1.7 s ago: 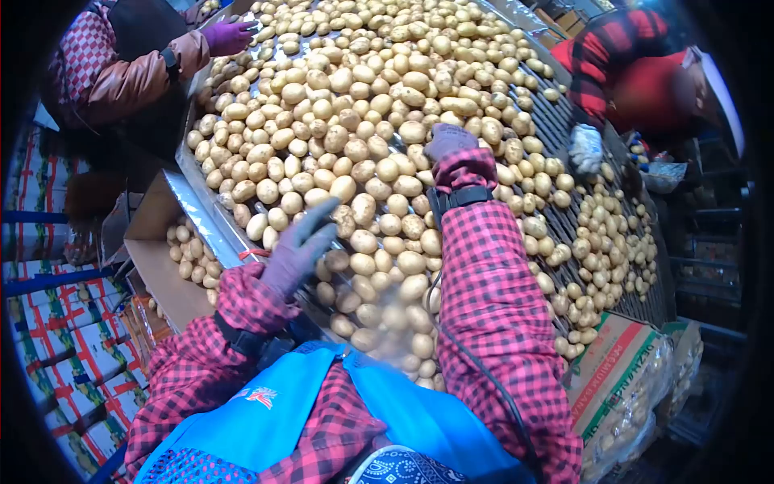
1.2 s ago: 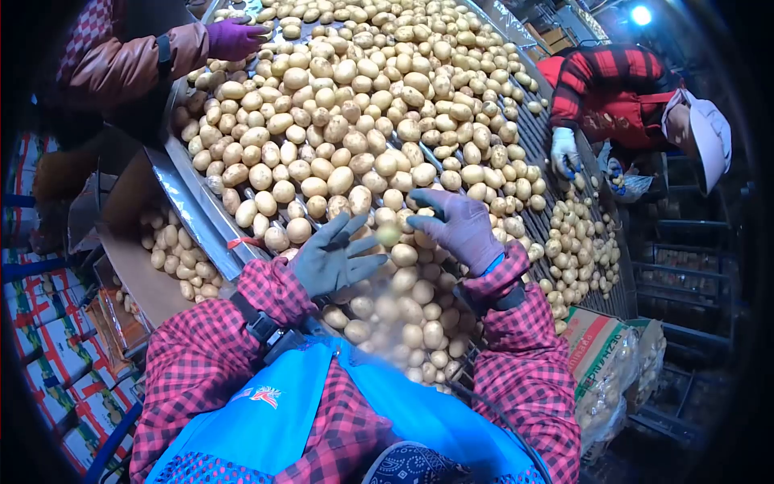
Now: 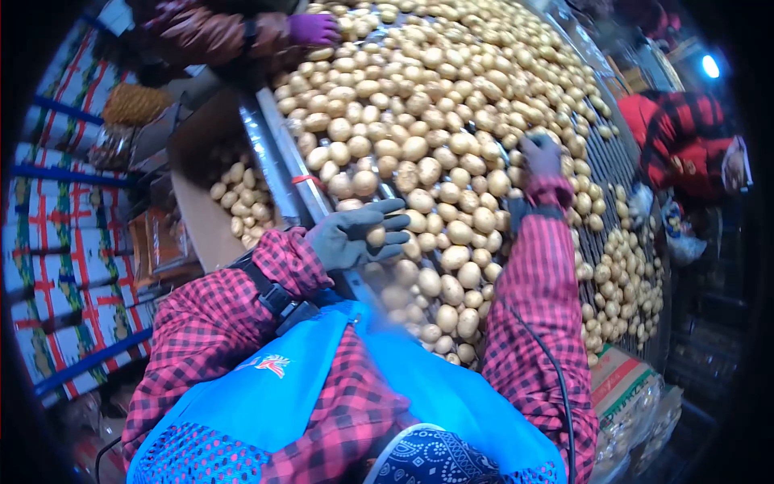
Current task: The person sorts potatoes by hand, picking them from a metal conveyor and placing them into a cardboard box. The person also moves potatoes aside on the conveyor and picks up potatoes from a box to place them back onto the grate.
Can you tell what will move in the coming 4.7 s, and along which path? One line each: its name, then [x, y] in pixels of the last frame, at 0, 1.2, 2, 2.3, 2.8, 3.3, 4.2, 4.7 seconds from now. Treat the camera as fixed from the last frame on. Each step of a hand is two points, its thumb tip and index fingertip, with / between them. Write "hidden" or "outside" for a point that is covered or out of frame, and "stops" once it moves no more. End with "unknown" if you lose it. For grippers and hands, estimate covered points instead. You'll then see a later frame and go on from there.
left hand: [375, 212]/[401, 205] [184, 319]/[174, 317] [367, 149]/[363, 114] [409, 108]/[395, 77] [414, 163]/[416, 124] [336, 131]/[332, 93] [421, 116]/[423, 87] [325, 86]/[330, 72]
right hand: [521, 139]/[524, 141] [127, 153]/[123, 168] [489, 276]/[514, 256] [405, 135]/[421, 102] [462, 148]/[478, 119] [413, 175]/[424, 137] [462, 218]/[474, 188] [403, 236]/[408, 202]

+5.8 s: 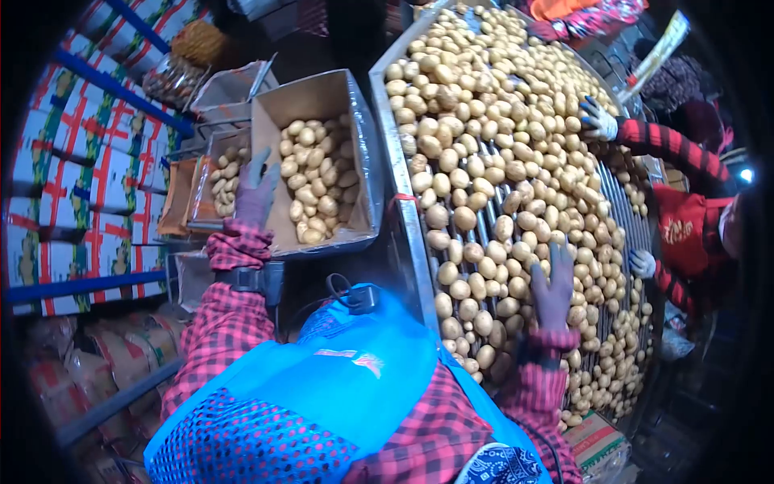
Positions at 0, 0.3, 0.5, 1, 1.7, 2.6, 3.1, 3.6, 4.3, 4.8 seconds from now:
handful of small potatoes: hidden hidden hidden hidden hidden hidden hidden [490, 299] [466, 319] [451, 330]
left hand: [275, 168]/[266, 151] [311, 167]/[308, 147] [439, 233]/[453, 201] [460, 244]/[479, 228] [499, 290]/[523, 278] [489, 359]/[493, 350] [486, 366]/[490, 358] [500, 295]/[513, 280] [452, 346]/[477, 330] [453, 310]/[472, 319]
right hand: [533, 268]/[553, 245] [475, 351]/[504, 326] [476, 326]/[506, 306] [489, 405]/[517, 404] [485, 416]/[515, 406] [513, 425]/[516, 410] [498, 386]/[495, 387] [481, 371]/[486, 363] [471, 390]/[481, 365] [471, 303]/[491, 287]

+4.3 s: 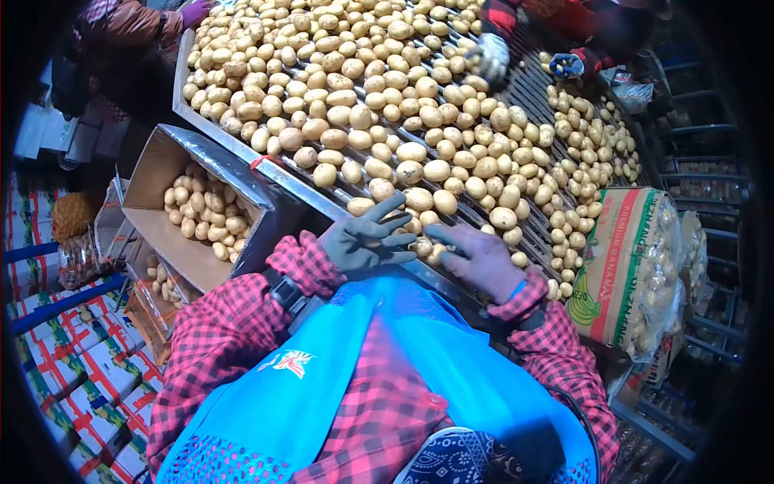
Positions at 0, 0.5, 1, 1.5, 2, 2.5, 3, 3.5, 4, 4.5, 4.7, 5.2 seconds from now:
handful of small potatoes: [374, 202] [377, 223] [350, 203] [351, 226] [358, 235] [352, 231] [342, 229] [337, 200] [245, 224] [67, 240] hidden hidden
left hand: [382, 235]/[401, 203] [359, 206]/[387, 198] [329, 191]/[351, 175] [335, 204]/[363, 203] [343, 204]/[376, 209] [339, 198]/[370, 205] [325, 204]/[355, 202] [312, 186]/[336, 177] [225, 214]/[237, 203] [62, 254]/[63, 240] [85, 237]/[93, 224] [222, 197]/[219, 194]
right hand: [445, 257]/[431, 229] [381, 188]/[385, 160] [424, 226]/[418, 218] [439, 235]/[425, 224] [402, 210]/[397, 200] [389, 195]/[390, 177] [382, 175]/[382, 166] [371, 165]/[377, 157] [286, 212]/[266, 182] [298, 188]/[285, 158] [345, 169]/[341, 141] [330, 166]/[317, 142]

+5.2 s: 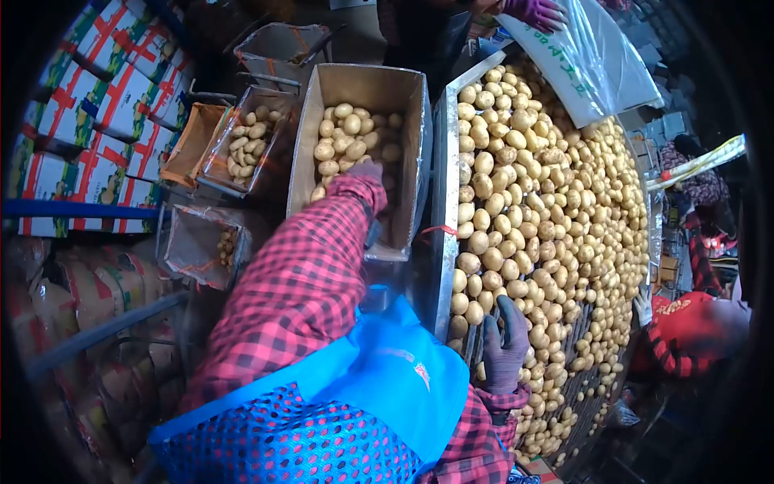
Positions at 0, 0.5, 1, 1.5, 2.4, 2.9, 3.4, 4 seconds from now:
blemished yellow potato: hidden hidden hidden hidden [443, 279] [391, 304] hidden hidden
left hand: [375, 176]/[374, 168] [435, 156]/[443, 140] [371, 188]/[365, 182] [363, 187]/[357, 170] [460, 272]/[468, 264] [393, 301]/[425, 280] [236, 115]/[229, 103] [491, 287]/[509, 269]
right hand: [492, 324]/[506, 303] [495, 330]/[504, 311] [474, 326]/[483, 305] [488, 324]/[497, 306] [474, 374]/[500, 352] [375, 321]/[416, 263] [490, 372]/[516, 360] [495, 474]/[497, 478]

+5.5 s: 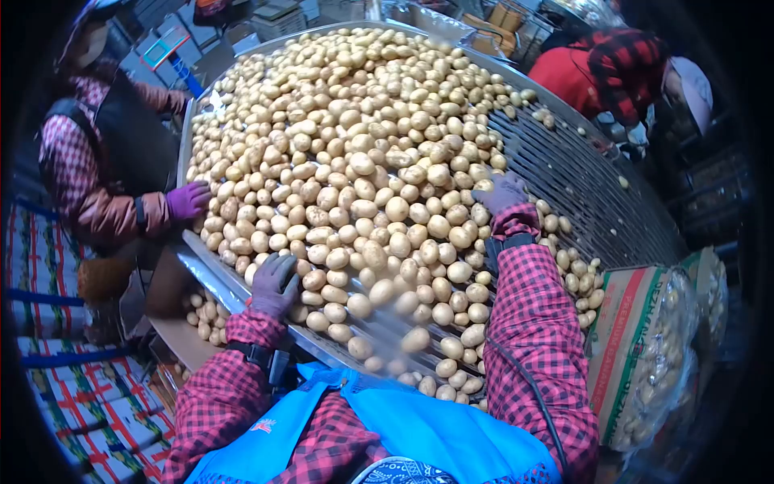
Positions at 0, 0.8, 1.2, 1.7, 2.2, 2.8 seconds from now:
pair of round potatoes: hidden hidden [297, 344] [212, 383] [177, 394] hidden
left hand: [297, 279]/[293, 259] [291, 277]/[287, 262] [301, 346]/[310, 317] [196, 386]/[202, 361] [163, 402]/[167, 377] [174, 298]/[170, 283]
right hand: [474, 196]/[496, 175] [479, 228]/[499, 211] [318, 346]/[291, 324] [260, 376]/[243, 353] [239, 366]/[223, 346] [541, 408]/[553, 403]

